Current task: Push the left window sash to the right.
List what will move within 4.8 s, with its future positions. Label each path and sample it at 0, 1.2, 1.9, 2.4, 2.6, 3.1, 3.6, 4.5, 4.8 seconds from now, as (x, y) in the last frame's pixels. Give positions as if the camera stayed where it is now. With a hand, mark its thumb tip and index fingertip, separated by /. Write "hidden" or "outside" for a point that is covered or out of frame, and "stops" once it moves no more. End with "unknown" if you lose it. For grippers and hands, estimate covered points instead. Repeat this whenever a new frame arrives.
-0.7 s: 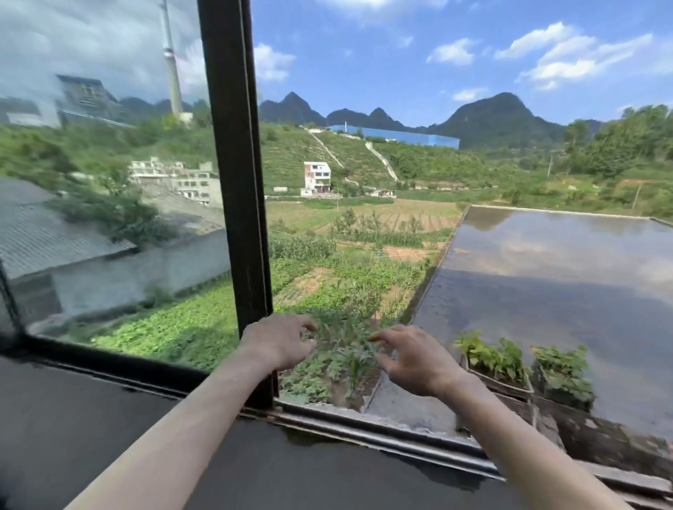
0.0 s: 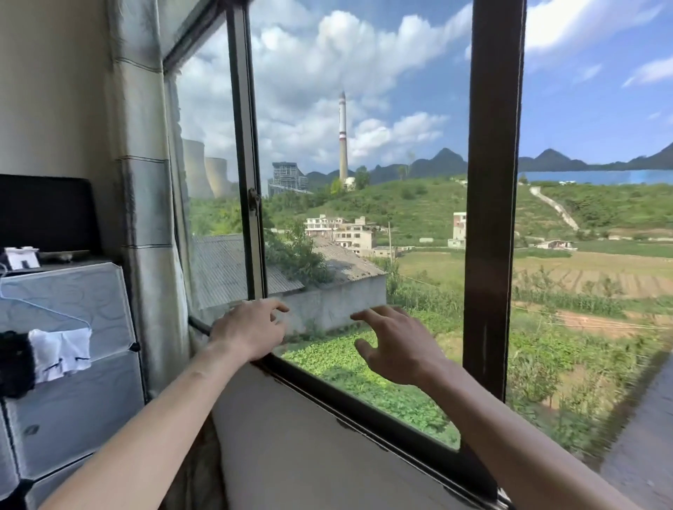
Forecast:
dark-framed sliding glass window sash: (373, 210) (373, 210) (373, 210) (373, 210) (373, 210) (373, 210) (373, 210) (404, 279) (401, 286)
left hand: (285, 316)/(291, 306) (252, 232)/(249, 217) (257, 217)/(255, 203) (248, 189)/(249, 191) (251, 185)/(253, 185) (262, 216)/(259, 196) (340, 320)/(340, 287) (478, 372)/(471, 334) (474, 371)/(469, 335)
right hand: (352, 339)/(350, 307) (275, 233)/(277, 217) (279, 224)/(281, 201) (280, 224)/(281, 201) (279, 224)/(281, 201) (280, 228)/(280, 205) (364, 327)/(369, 317) (497, 389)/(487, 385) (498, 389)/(483, 384)

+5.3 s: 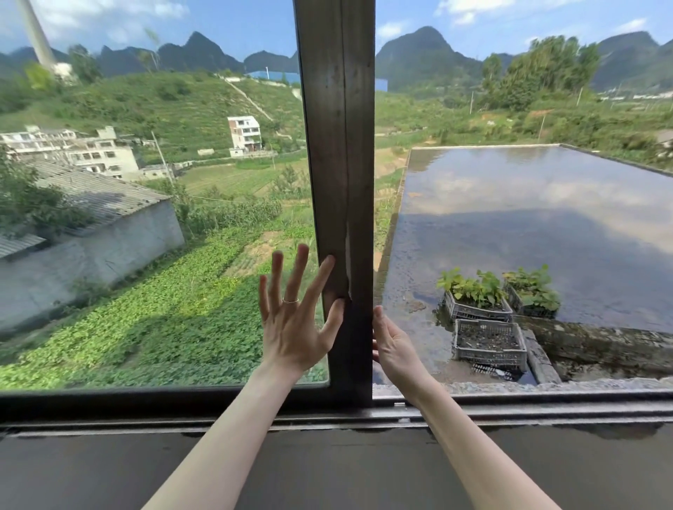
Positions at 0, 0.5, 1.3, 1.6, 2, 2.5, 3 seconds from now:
dark-framed sliding glass window sash: (173, 205) (42, 206) outside outside outside outside outside
left hand: (340, 298)/(326, 253) (281, 257)/(211, 205) (60, 264)/outside outside outside outside outside
right hand: (370, 307)/(352, 305) (281, 307)/(274, 305) (86, 302)/(81, 292) (31, 305)/(23, 293) outside outside outside

